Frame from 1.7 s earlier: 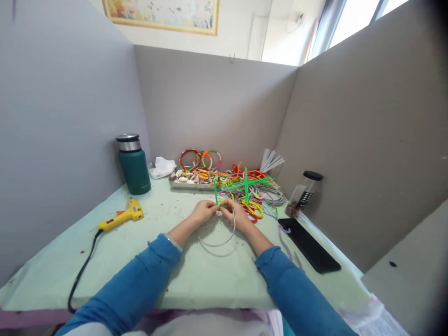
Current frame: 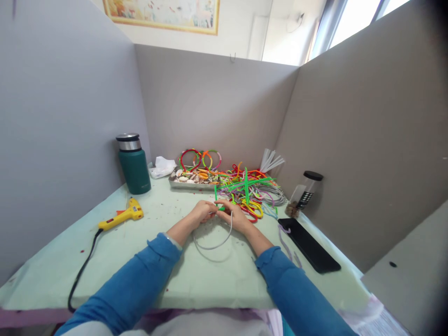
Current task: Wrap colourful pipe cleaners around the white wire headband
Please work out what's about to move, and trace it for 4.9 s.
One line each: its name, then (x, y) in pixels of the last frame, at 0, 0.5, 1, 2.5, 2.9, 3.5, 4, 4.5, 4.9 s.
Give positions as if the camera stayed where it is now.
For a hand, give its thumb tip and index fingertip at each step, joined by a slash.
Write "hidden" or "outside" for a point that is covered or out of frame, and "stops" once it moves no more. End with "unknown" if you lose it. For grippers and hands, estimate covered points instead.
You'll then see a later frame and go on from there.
white wire headband: (213, 229) (214, 229) (215, 228) (218, 220) (218, 220) (216, 221) (216, 222) (216, 220) (213, 217)
left hand: (221, 209)/(215, 212) (221, 206)/(214, 211) (222, 203)/(217, 207) (218, 198)/(216, 201) (219, 199)/(215, 204) (220, 203)/(216, 209) (222, 204)/(216, 209) (220, 202)/(216, 208) (218, 200)/(214, 205)
right hand: (218, 213)/(215, 203) (218, 212)/(217, 210) (219, 209)/(224, 214) (219, 210)/(219, 203) (222, 206)/(222, 207) (221, 206)/(224, 213) (222, 206)/(225, 215) (222, 205)/(224, 212) (223, 206)/(221, 207)

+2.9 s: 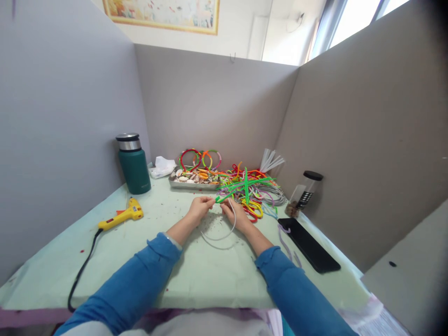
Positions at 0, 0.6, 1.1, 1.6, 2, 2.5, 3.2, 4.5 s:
left hand: (219, 199)/(215, 204) (220, 202)/(216, 209) (222, 204)/(216, 209) (220, 202)/(216, 208) (218, 200)/(214, 204) (220, 204)/(216, 208) (219, 203)/(215, 207) (218, 208)/(219, 213)

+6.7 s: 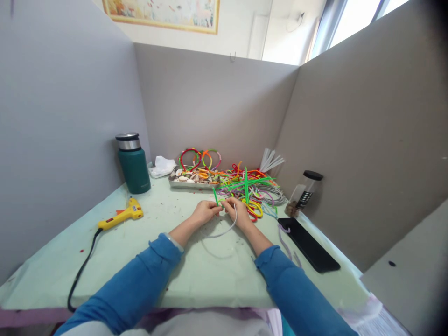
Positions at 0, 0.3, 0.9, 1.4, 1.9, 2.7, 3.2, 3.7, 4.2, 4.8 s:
white wire headband: (219, 219) (217, 221) (217, 222) (216, 223) (217, 223) (217, 226) (219, 224) (219, 227) (218, 230) (219, 223)
left hand: (223, 207)/(219, 215) (224, 208)/(219, 215) (223, 206)/(217, 212) (222, 207)/(216, 210) (222, 207)/(217, 210) (221, 207)/(217, 209) (221, 204)/(219, 210) (221, 203)/(218, 208) (220, 207)/(216, 210) (220, 202)/(219, 201)

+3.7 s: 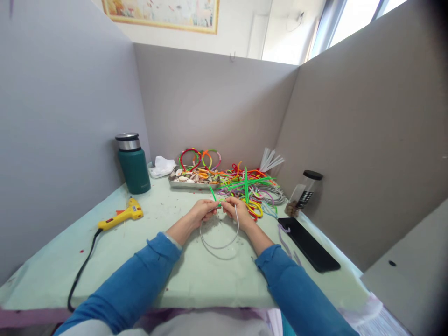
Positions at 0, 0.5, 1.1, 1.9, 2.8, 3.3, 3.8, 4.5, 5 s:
white wire headband: (219, 227) (218, 230) (219, 222) (223, 221) (224, 222) (224, 221) (224, 221) (223, 225) (221, 217)
green pipe cleaner: (215, 198) (216, 203) (219, 193) (222, 192) (220, 192) (219, 194) (218, 193) (221, 201) (221, 196)
left hand: (221, 203)/(217, 208) (220, 207)/(216, 210) (220, 202)/(219, 201) (217, 203)/(223, 200) (217, 204)/(226, 200) (219, 203)/(226, 200) (219, 202)/(223, 197) (220, 206)/(222, 208) (217, 198)/(219, 200)

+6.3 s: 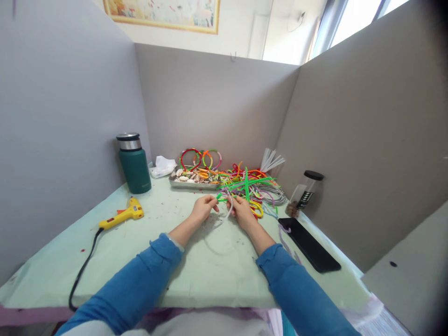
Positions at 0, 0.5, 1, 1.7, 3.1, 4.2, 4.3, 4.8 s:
left hand: (217, 200)/(218, 204) (219, 203)/(219, 208) stops
right hand: (229, 197)/(229, 204) (229, 198)/(227, 201) (228, 198)/(225, 200) (222, 207)/(220, 205) (221, 207)/(219, 208) (228, 198)/(222, 208) (228, 198)/(223, 207) (224, 200)/(223, 209)

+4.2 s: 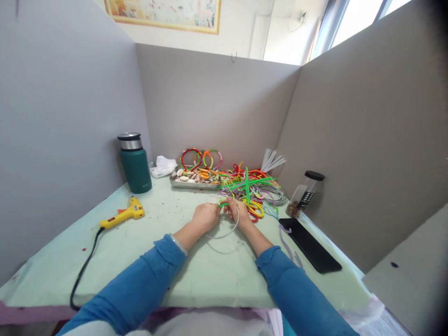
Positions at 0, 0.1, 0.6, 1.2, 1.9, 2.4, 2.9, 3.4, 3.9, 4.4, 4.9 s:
green pipe cleaner: (223, 204) (221, 202) (217, 201) stops

